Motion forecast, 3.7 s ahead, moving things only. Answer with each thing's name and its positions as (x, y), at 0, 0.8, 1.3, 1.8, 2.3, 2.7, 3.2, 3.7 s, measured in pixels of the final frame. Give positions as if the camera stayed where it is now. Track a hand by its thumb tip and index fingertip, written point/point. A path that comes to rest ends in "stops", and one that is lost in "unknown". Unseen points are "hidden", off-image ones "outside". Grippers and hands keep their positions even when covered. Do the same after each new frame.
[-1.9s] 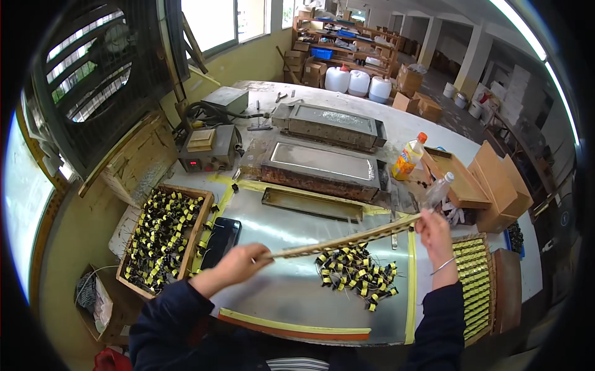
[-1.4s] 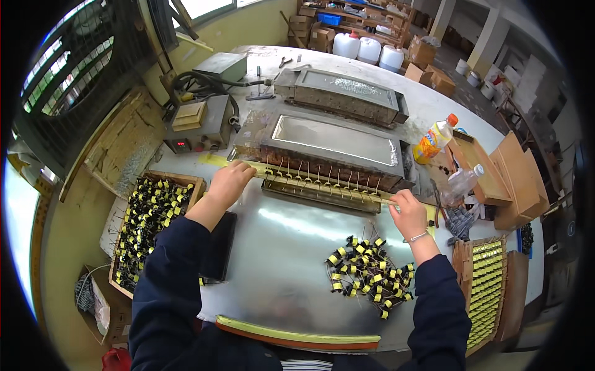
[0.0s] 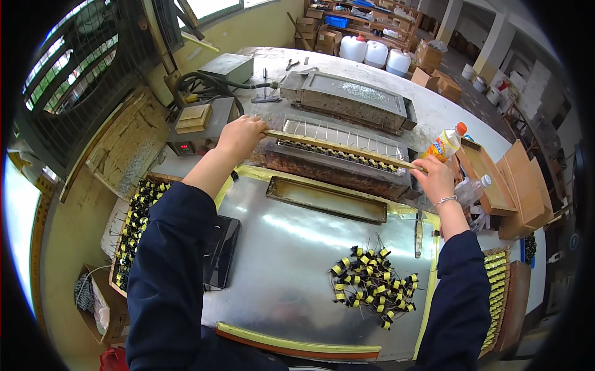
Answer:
wooden strip holding a row of yellow-black coils: (339, 149) (341, 152) (340, 151) (341, 151) (341, 147) (341, 161) (327, 193) (328, 197)
left hand: (263, 135)/(264, 129) (264, 137)/(266, 131) (264, 137)/(266, 132) (264, 138)/(265, 131) (263, 135)/(265, 128) (259, 147)/(260, 141) (256, 189)/(258, 187) (247, 185)/(251, 184)
right hand: (412, 170)/(415, 165) (411, 172)/(413, 168) (410, 172)/(413, 167) (410, 172)/(413, 168) (414, 170)/(416, 163) (420, 187)/(423, 179) (395, 217)/(399, 216) (405, 218)/(407, 214)

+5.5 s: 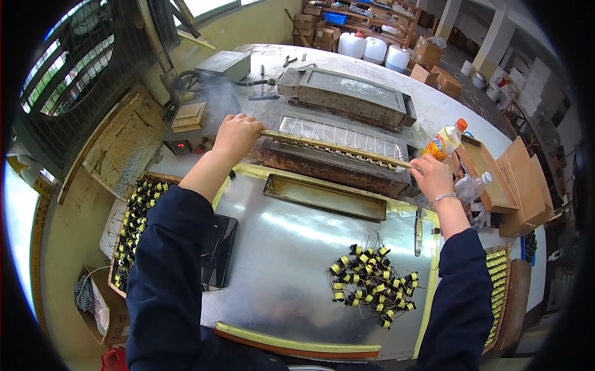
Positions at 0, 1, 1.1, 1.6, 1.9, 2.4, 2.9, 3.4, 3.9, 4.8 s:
wooden strip holding a row of yellow-black coils: (337, 148) (340, 142) (340, 140) (341, 131) stops
left hand: (258, 135)/(260, 130) (257, 128)/(260, 117) (257, 128)/(259, 115) (266, 123)/(265, 116) (268, 123)/(269, 116) (266, 127)/(267, 121) (268, 122)/(268, 117) stops
right hand: (412, 170)/(413, 165) (417, 167)/(419, 159) (418, 166)/(419, 159) (411, 150)/(412, 143) stops

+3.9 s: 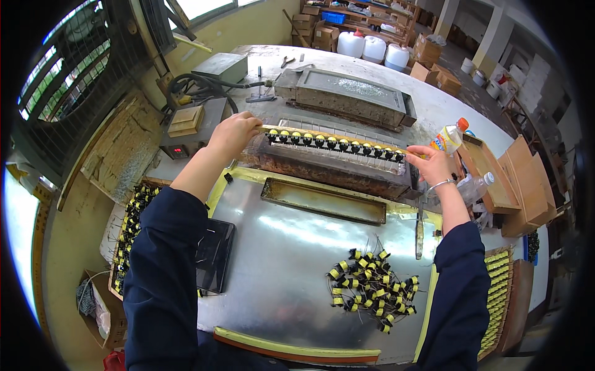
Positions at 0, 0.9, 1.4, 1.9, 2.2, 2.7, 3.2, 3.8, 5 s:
left hand: (258, 130)/(259, 124) (260, 130)/(260, 123) (264, 130)/(265, 123) (266, 129)/(266, 122) (259, 130)/(261, 124) (267, 130)/(269, 122) (261, 123)/(261, 114) (267, 126)/(264, 118) (271, 125)/(269, 117)

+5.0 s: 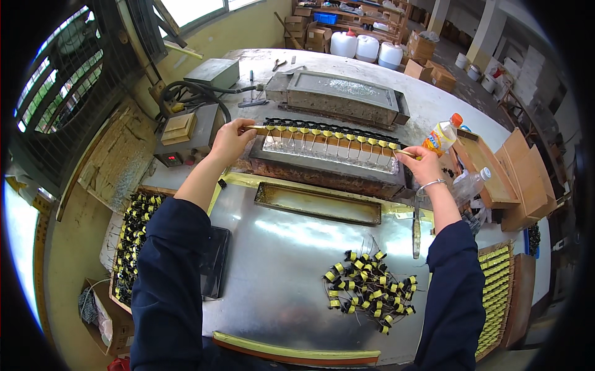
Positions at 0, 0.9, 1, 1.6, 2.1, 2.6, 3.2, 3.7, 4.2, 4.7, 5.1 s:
wooden strip holding a row of yellow-black coils: (327, 134) (329, 136) (327, 136) (326, 133) (324, 134) (320, 133) (322, 133) (333, 132) (370, 296) outside hidden
left hand: (254, 132)/(252, 123) (255, 132)/(252, 124) (253, 134)/(250, 125) (254, 132)/(251, 123) (251, 132)/(249, 124) (249, 133)/(247, 125) (251, 132)/(249, 124) (257, 129)/(254, 119) (233, 296)/(219, 288) outside unknown
right hand: (396, 155)/(403, 154) (398, 157)/(404, 156) (396, 159)/(402, 157) (394, 153)/(401, 150) (392, 153)/(398, 150) (389, 152)/(396, 149) (392, 151)/(398, 149) (405, 153)/(411, 150) (473, 272)/(465, 269) unknown

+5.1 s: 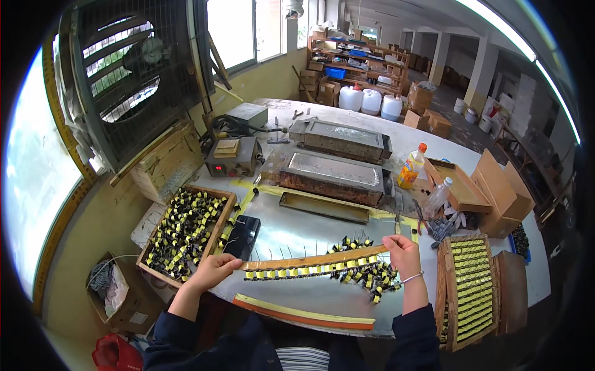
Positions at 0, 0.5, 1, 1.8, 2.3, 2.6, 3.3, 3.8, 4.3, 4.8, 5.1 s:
wooden strip holding a row of yellow-black coils: (314, 262) (299, 272) (278, 297) (157, 238) (168, 227) (168, 230) (179, 222) (188, 220) stops
small yellow-black coil with wire leads: hidden hidden hidden hidden hidden hidden hidden hidden (306, 256) (280, 256) (278, 265)
left hand: (239, 261)/(238, 268) (219, 274)/(219, 281) (187, 315)/(191, 319) (127, 272)/(131, 285) (138, 270)/(134, 271) (133, 274)/(129, 268) (153, 258)/(149, 257) (203, 245)/(200, 235) (281, 270)/(281, 267) (283, 263)/(284, 257) (279, 270)/(282, 263)
right hand: (383, 238)/(383, 241) (359, 253)/(358, 255) (317, 278)/(319, 279) (305, 293)/(302, 292) (306, 293)/(303, 294) (298, 301)/(296, 301) (308, 272)/(305, 273) (317, 247)/(319, 244) (311, 252)/(315, 252) (285, 256)/(289, 256) (283, 264)/(286, 264)

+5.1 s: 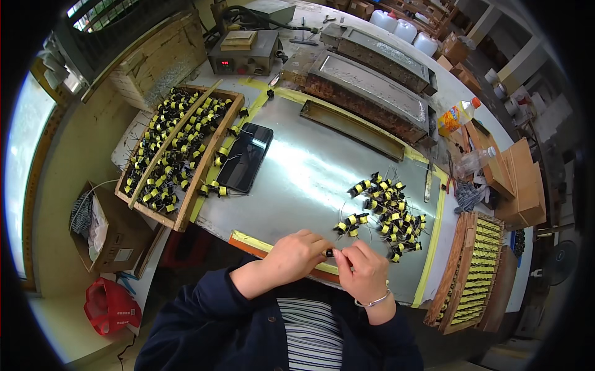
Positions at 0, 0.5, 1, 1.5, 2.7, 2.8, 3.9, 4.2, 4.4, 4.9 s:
small yellow-black coil with wire leads: (328, 252) (321, 260) (306, 268) stops
small yellow-black coil with wire leads: (341, 227) (341, 227) (336, 231) (315, 249) (293, 265) stops
small yellow-black coil with wire leads: (353, 232) (353, 232) hidden hidden (351, 242) (349, 242) (296, 239) (297, 240) (287, 234) (275, 261)
small yellow-black coil with wire leads: (352, 220) (352, 220) (352, 220) (352, 220) (352, 220) (352, 220) (352, 220) (352, 220) (352, 220) (331, 220)
left hand: (324, 255)/(331, 244) (318, 262)/(324, 249) (302, 274)/(310, 262) (310, 250)/(318, 244) (284, 266)/(295, 251) (285, 261)/(294, 246) (292, 243)/(295, 234) (298, 247)/(296, 232) (288, 245)/(288, 231) (269, 260)/(278, 247)
right hand: (337, 252)/(344, 254) (330, 256)/(337, 259) (333, 239)/(342, 232) (313, 261)/(316, 245) (350, 249)/(359, 249) (349, 249)/(358, 249) (311, 247)/(316, 250) (308, 244)/(315, 246) (302, 252)/(306, 247) (323, 225)/(327, 227)

